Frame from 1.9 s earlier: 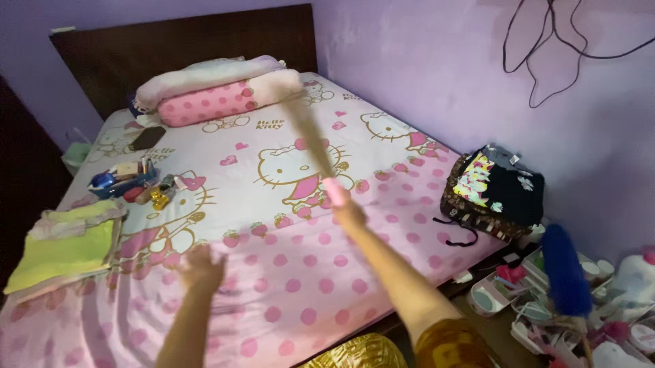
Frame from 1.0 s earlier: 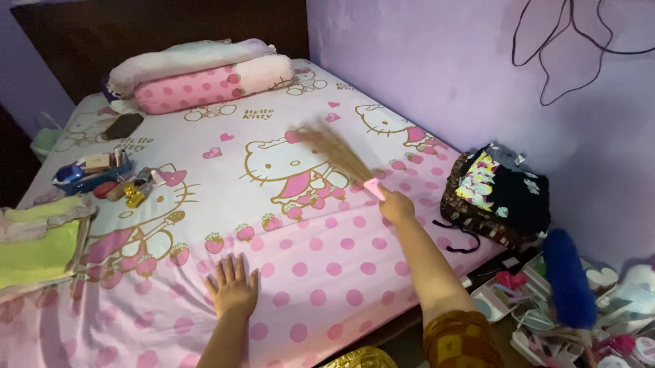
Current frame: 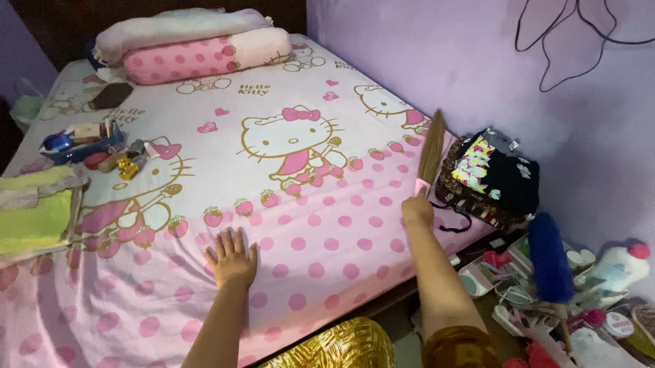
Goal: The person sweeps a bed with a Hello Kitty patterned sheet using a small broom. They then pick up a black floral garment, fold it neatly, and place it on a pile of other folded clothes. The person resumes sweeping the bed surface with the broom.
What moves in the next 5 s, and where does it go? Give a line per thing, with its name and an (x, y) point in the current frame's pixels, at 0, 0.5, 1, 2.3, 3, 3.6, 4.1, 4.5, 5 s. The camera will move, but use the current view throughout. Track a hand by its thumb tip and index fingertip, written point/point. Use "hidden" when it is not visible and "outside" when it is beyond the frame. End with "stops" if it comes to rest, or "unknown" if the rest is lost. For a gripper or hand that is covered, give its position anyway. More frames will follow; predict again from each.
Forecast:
small stick broom with pink handle: (430, 162) (337, 190) (269, 208) (348, 184) (359, 165) (237, 343) (227, 288) (239, 291) (343, 174)
left hand: (253, 246)/(236, 228) (253, 244)/(235, 227) (253, 247)/(237, 228) (256, 248)/(237, 230) (255, 245)/(237, 227) (48, 313)/outside outside (110, 283)/(52, 260) (196, 275)/(168, 262)
right hand: (401, 199)/(405, 191) (380, 237)/(381, 227) (346, 241)/(333, 221) (380, 243)/(384, 231) (375, 213)/(377, 206) outside/(323, 351) (318, 329)/(301, 306) (329, 325)/(312, 309) (374, 220)/(373, 208)

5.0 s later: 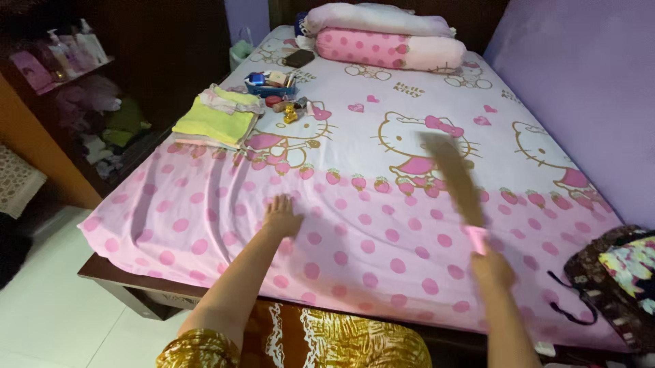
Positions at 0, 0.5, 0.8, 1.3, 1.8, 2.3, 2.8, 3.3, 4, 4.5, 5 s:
small stick broom with pink handle: (464, 194) (468, 187) (540, 210) (416, 181) (534, 179) (447, 175) (364, 153) (417, 185) (359, 178) (453, 195) (378, 171)
left hand: (305, 215)/(290, 195) (301, 217)/(288, 196) (305, 218)/(292, 195) (307, 218)/(296, 195) (307, 219)/(295, 197) (305, 219)/(293, 197) (310, 221)/(299, 203) (341, 237)/(334, 215) stops
right hand: (476, 251)/(480, 240) (480, 249)/(489, 233) (502, 249)/(520, 248) (454, 241)/(456, 224) (472, 234)/(499, 227) (455, 227)/(459, 226) (363, 228)/(375, 203) (386, 233)/(401, 228) (366, 243)/(372, 224) (391, 231)/(418, 222) (380, 234)/(388, 219)

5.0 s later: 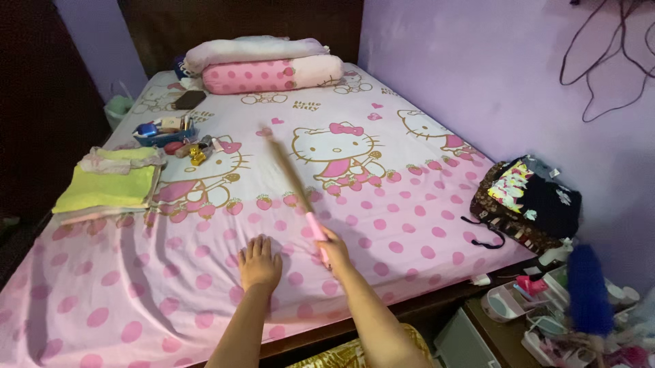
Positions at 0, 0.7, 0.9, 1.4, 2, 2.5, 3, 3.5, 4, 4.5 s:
small stick broom with pink handle: (295, 184) (304, 182) (386, 190) (315, 194) (209, 284) (165, 314) (267, 171) (316, 184) (310, 167) (300, 172)
right hand: (316, 242)/(319, 226) (319, 241)/(325, 225) (352, 232)/(362, 223) (324, 252)/(332, 231) (307, 329)/(289, 301) (276, 352)/(258, 323) (312, 256)/(316, 230) (330, 242)/(333, 222) stops

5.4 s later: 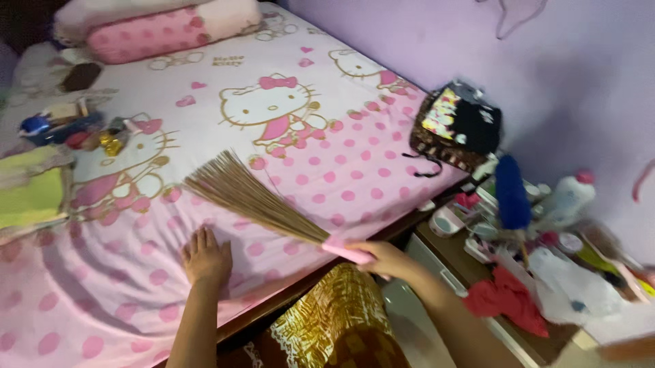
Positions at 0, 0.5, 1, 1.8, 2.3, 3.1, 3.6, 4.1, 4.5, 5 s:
small stick broom with pink handle: (276, 215) (219, 285) outside (96, 316) (150, 295) (264, 162) (403, 113) (370, 121) (270, 125) (330, 130)
left hand: (226, 243)/(204, 227) (61, 334)/(22, 335) outside outside outside (215, 231)/(195, 215) (237, 233)/(216, 219) (238, 233)/(216, 218) stops
right hand: (359, 269)/(346, 245) (351, 302)/(327, 279) (279, 349)/(253, 333) (219, 349)/(196, 323) (261, 328)/(251, 301) (318, 215)/(317, 194) (389, 159)/(393, 152) (370, 161)/(373, 156) (313, 183)/(314, 164) (349, 177)/(351, 177)

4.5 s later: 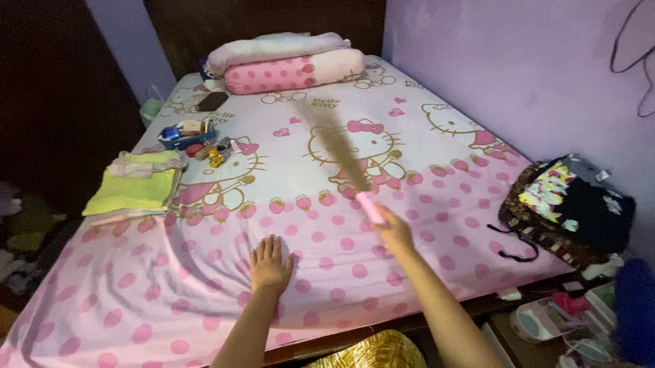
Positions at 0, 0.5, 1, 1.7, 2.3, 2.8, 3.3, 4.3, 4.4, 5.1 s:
small stick broom with pink handle: (346, 162) (404, 176) (400, 166) (486, 189) (361, 175) (361, 177) (360, 177) (438, 190) (481, 201) (410, 185)
right hand: (376, 225)/(381, 206) (415, 227)/(418, 227) (398, 234)/(410, 218) (444, 226)/(465, 215) (375, 236)/(378, 216) (375, 239)/(379, 219) (374, 238)/(378, 219) (430, 244)/(432, 242) (438, 241)/(447, 233) (416, 243)/(419, 236)

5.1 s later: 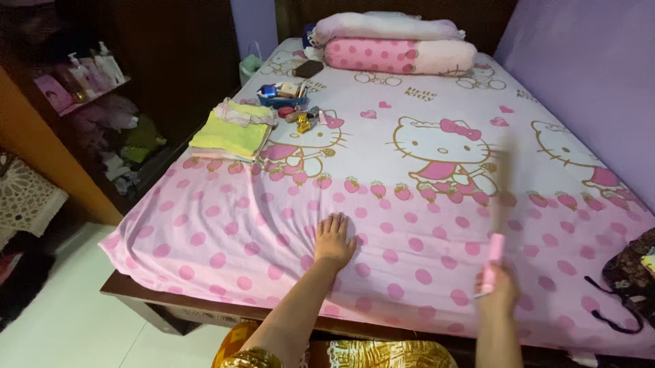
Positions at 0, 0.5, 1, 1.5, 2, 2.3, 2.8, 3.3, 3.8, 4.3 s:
small stick broom with pink handle: (500, 204) (504, 207) (505, 201) (503, 200) (506, 197) (495, 204) (360, 192) (585, 251) (428, 168) (486, 204)
right hand: (490, 266)/(494, 261) (486, 261)/(503, 246) (481, 267)/(496, 252) (480, 266)/(495, 250) (481, 266)/(497, 250) (480, 261)/(493, 248) (400, 269)/(399, 243) (529, 285)/(544, 284) (437, 253)/(446, 228) (487, 270)/(496, 264)

